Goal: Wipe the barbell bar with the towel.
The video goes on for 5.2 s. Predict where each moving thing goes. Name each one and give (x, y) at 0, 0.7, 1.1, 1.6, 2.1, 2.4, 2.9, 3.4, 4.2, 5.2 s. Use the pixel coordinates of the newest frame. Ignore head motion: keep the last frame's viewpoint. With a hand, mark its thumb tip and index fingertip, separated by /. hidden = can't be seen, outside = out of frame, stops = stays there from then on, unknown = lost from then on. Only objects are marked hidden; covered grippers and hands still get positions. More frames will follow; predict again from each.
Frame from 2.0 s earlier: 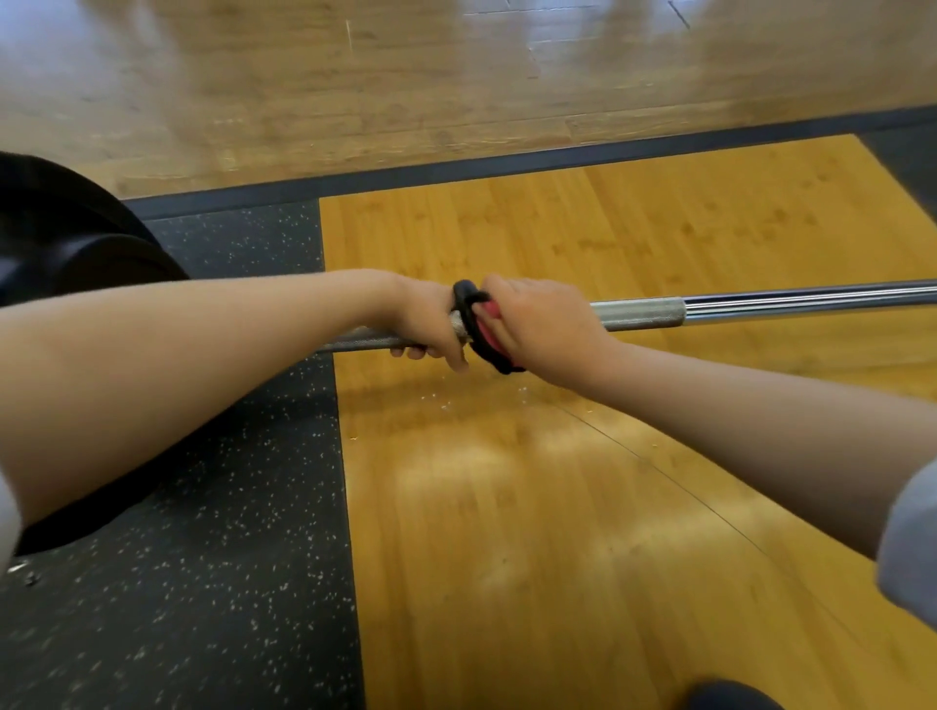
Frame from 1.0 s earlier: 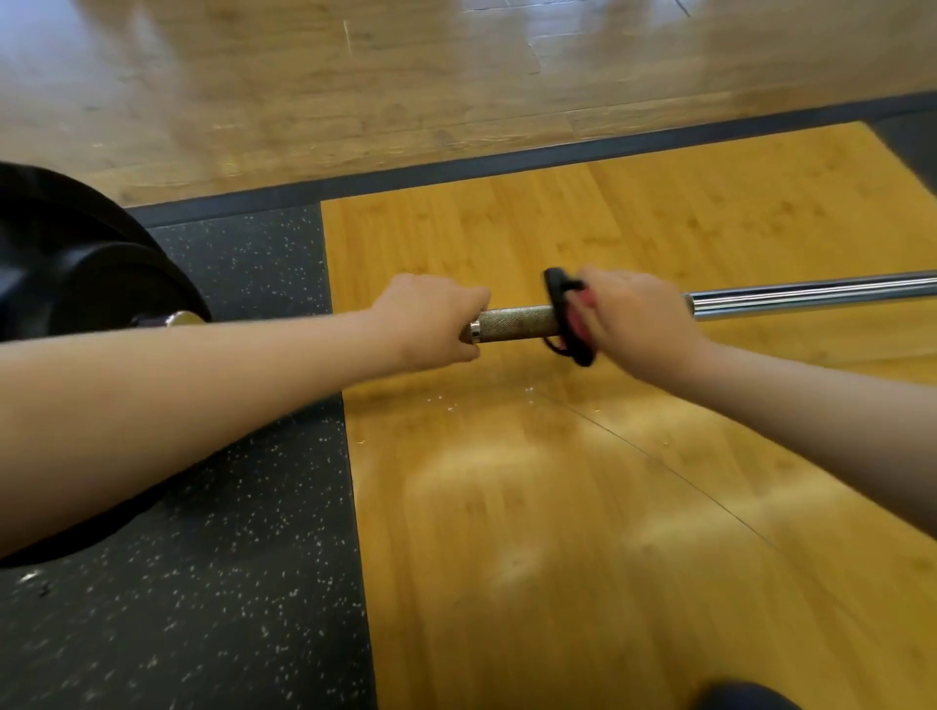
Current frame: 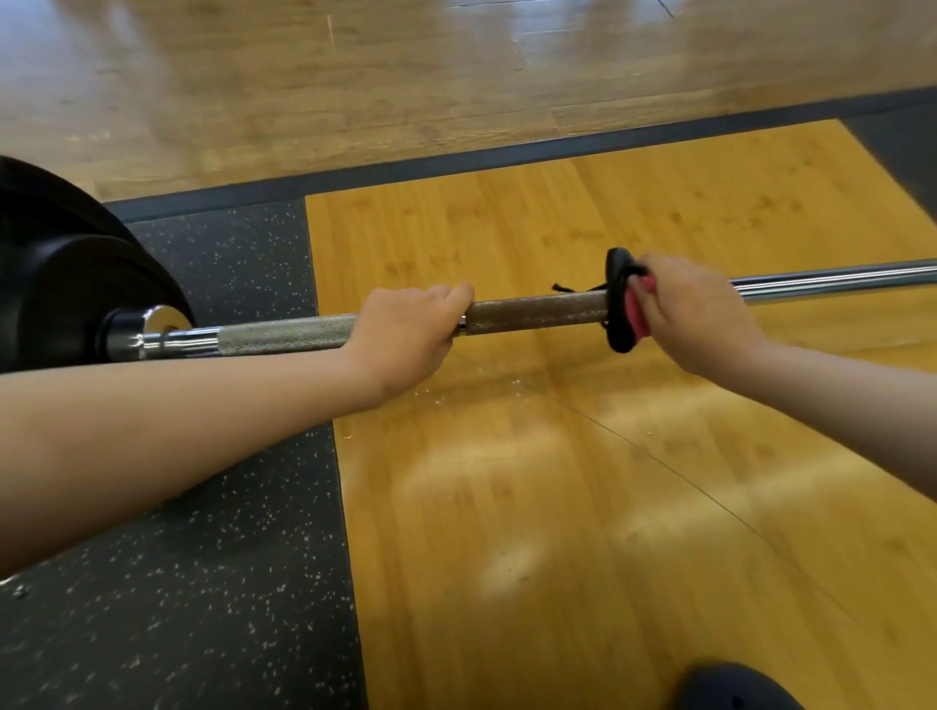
pink towel with black trim: (631, 300) (523, 317) (613, 304) (527, 314) (583, 310) (539, 299) (749, 265) outside outside outside
straight steel barbell with black plates: (855, 280) (860, 277) (859, 279) (866, 278) (882, 274) (882, 274) (882, 274) (882, 274) (882, 274) (888, 284)
left hand: (444, 319)/(451, 310) (453, 332)/(457, 307) (466, 344)/(453, 330) (468, 356)/(460, 337) (594, 339)/(573, 280) (567, 342)/(547, 274) (772, 285)/(784, 209) outside outside outside
right hand: (633, 276)/(645, 292) (530, 307)/(525, 295) (617, 276)/(613, 282) (547, 310)/(531, 294) (587, 296)/(581, 297) (544, 288)/(538, 293) (761, 259)/(726, 233) outside outside outside

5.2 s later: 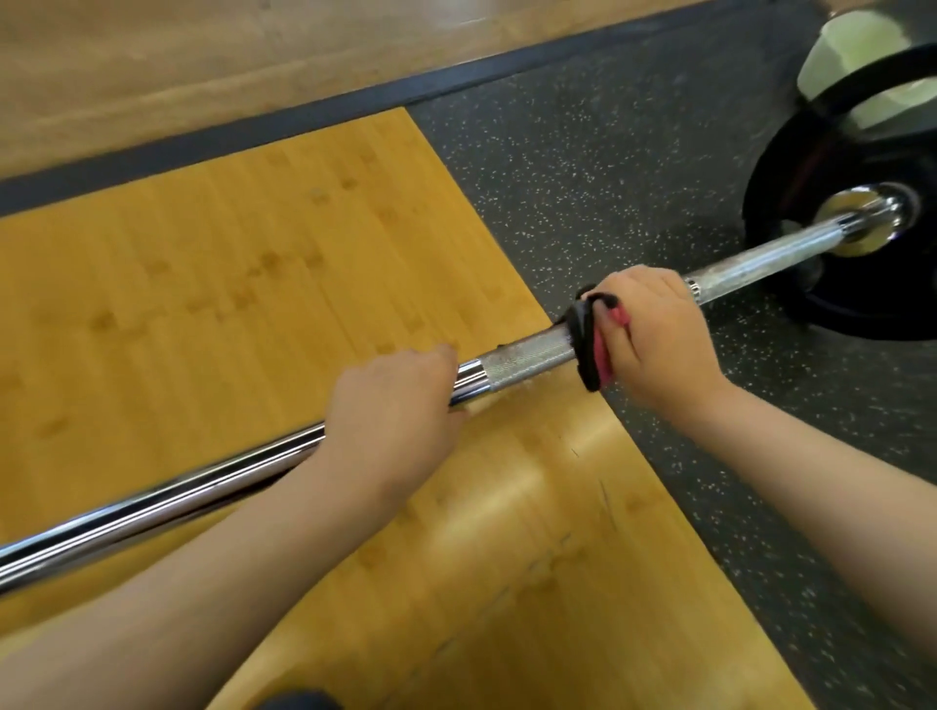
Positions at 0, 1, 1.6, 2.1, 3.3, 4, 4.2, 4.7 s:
pink towel with black trim: (597, 337) (619, 315) (578, 329) (487, 369) (557, 338) (629, 309) (537, 347) (610, 317)
left hand: (465, 386)/(443, 375) (454, 377)/(448, 372) (460, 399)/(451, 371) (461, 376)/(454, 379) (467, 402)/(455, 377) (489, 411)/(446, 405) (453, 407)/(457, 378) (497, 414)/(456, 403)
right hand: (605, 291)/(604, 309) (632, 272)/(625, 298) (587, 276)/(587, 304) (483, 335)/(479, 347) (564, 298)/(556, 312) (640, 268)/(638, 294) (537, 316)/(532, 329) (626, 279)/(624, 299)

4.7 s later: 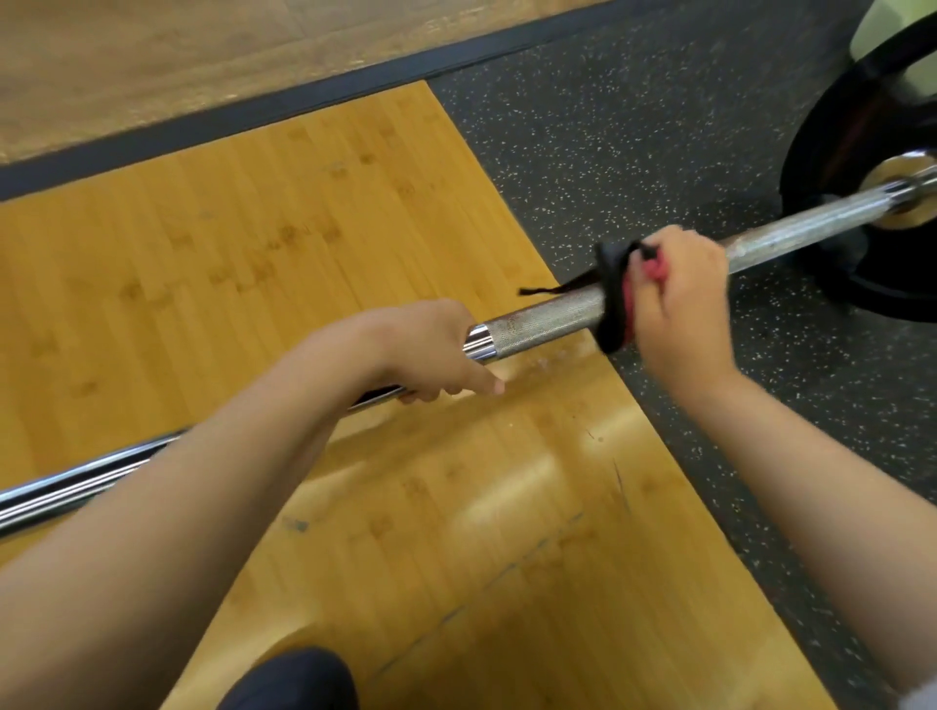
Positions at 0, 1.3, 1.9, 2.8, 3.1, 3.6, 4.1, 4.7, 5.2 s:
pink towel with black trim: (627, 290) (492, 343) (511, 331) (524, 320) (595, 307) (833, 220) (699, 269) (721, 251) (844, 212)
straight steel barbell with black plates: (212, 439) (212, 443) (219, 434) (264, 427) (276, 433) (400, 386) (426, 387) (465, 361) (445, 379)
left hand: (505, 387)/(464, 374) (464, 340)/(453, 340) (474, 343)/(471, 321) (519, 359)/(523, 334) (604, 335)/(585, 301) (708, 301)/(712, 261) (667, 304)/(655, 272) (691, 320)/(671, 309) (674, 274)/(664, 269)
right hand: (645, 249)/(643, 271) (496, 320)/(485, 316) (515, 306)/(505, 322) (506, 297)/(517, 302) (590, 273)/(594, 280) (842, 181)/(841, 208) (705, 237)/(699, 252) (726, 227)/(718, 245) (869, 165)/(847, 194)

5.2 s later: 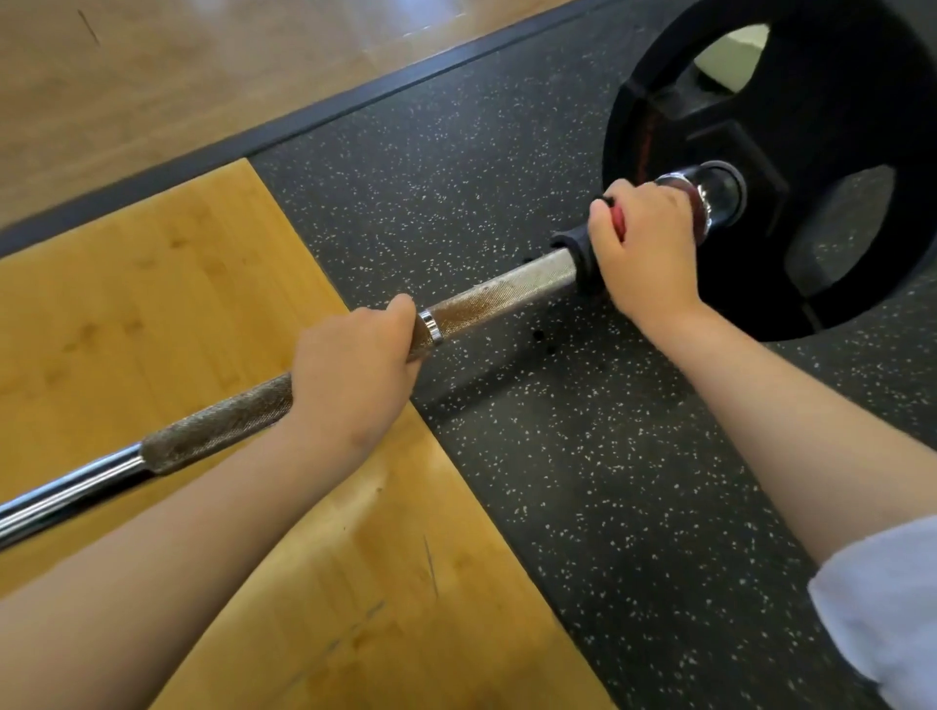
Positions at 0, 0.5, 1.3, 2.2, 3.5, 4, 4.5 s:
pink towel with black trim: (600, 242) (450, 315) (449, 302) (449, 308) (547, 261) (534, 269) (457, 293)
straight steel barbell with black plates: (12, 523) (5, 511) (3, 517) (8, 519) outside outside outside
left hand: (419, 334)/(390, 334) (432, 357)/(406, 347) (437, 348)/(408, 333) (423, 342)/(399, 325) (440, 332)/(422, 322) (422, 333)/(419, 315) (450, 360)/(423, 359)
right hand: (600, 193)/(603, 222) (443, 290)/(455, 295) (440, 287)/(456, 294) (438, 286)/(451, 291) (541, 229)/(541, 250) (533, 232)/(539, 248) (435, 289)/(444, 297)

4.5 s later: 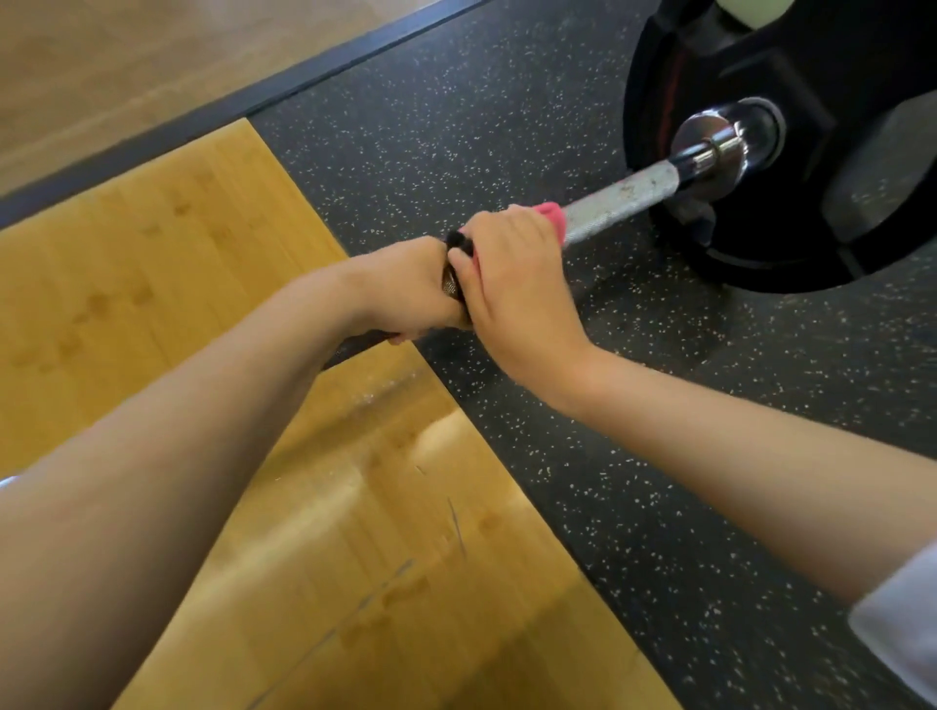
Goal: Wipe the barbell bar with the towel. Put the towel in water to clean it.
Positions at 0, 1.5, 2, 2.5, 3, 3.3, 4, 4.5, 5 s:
pink towel with black trim: (483, 246) (646, 169) (521, 250) (518, 245) (521, 196) (582, 15) hidden hidden hidden
straight steel barbell with black plates: (12, 487) (9, 501) outside stops
left hand: (476, 317)/(450, 316) (510, 282)/(497, 234) (507, 304)/(481, 244) (496, 323)/(471, 237) (514, 218)/(499, 154) (548, 50)/outside unknown
right hand: (462, 241)/(469, 251) (660, 151)/(647, 165) (511, 252)/(489, 229) (513, 241)/(493, 226) (561, 127)/(519, 148) outside unknown

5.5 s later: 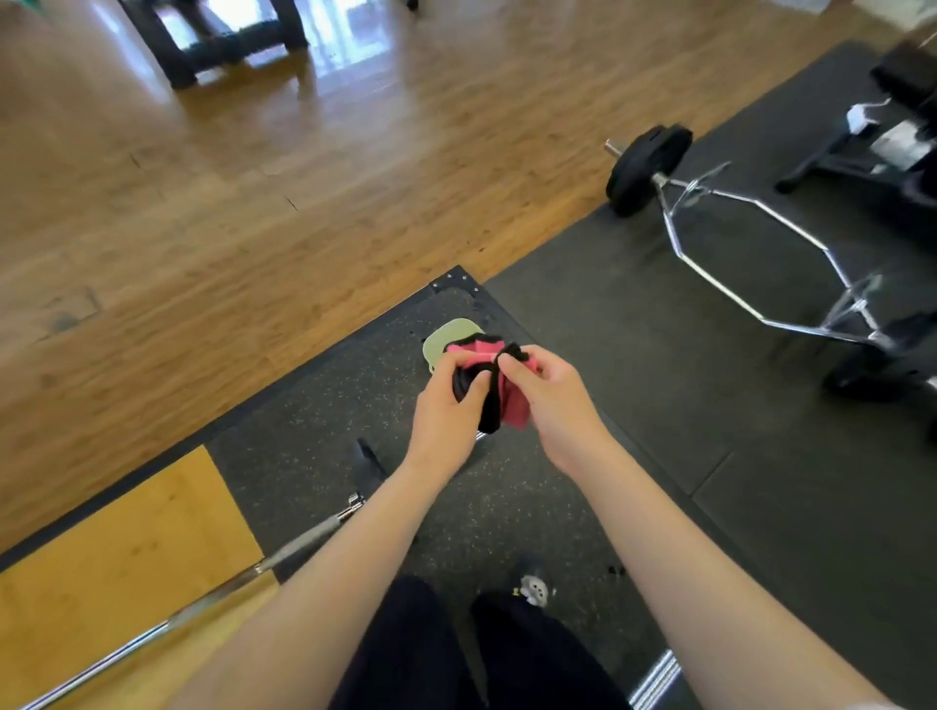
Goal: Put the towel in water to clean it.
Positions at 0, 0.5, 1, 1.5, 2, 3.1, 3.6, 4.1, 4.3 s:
pink towel with black trim: (492, 381) (517, 308) (505, 217) (490, 259) (461, 348) (464, 354) (462, 361) stops
left hand: (485, 371)/(492, 358) (504, 301)/(509, 292) (489, 219)/(493, 204) (480, 267)/(482, 252) (456, 350)/(454, 345) (452, 374)/(453, 362) stops
right hand: (500, 356)/(491, 361) (515, 283)/(510, 285) (500, 196)/(496, 200) (484, 247)/(480, 250) (456, 340)/(461, 342) (467, 340)/(460, 339) (471, 362)/(455, 349) stops

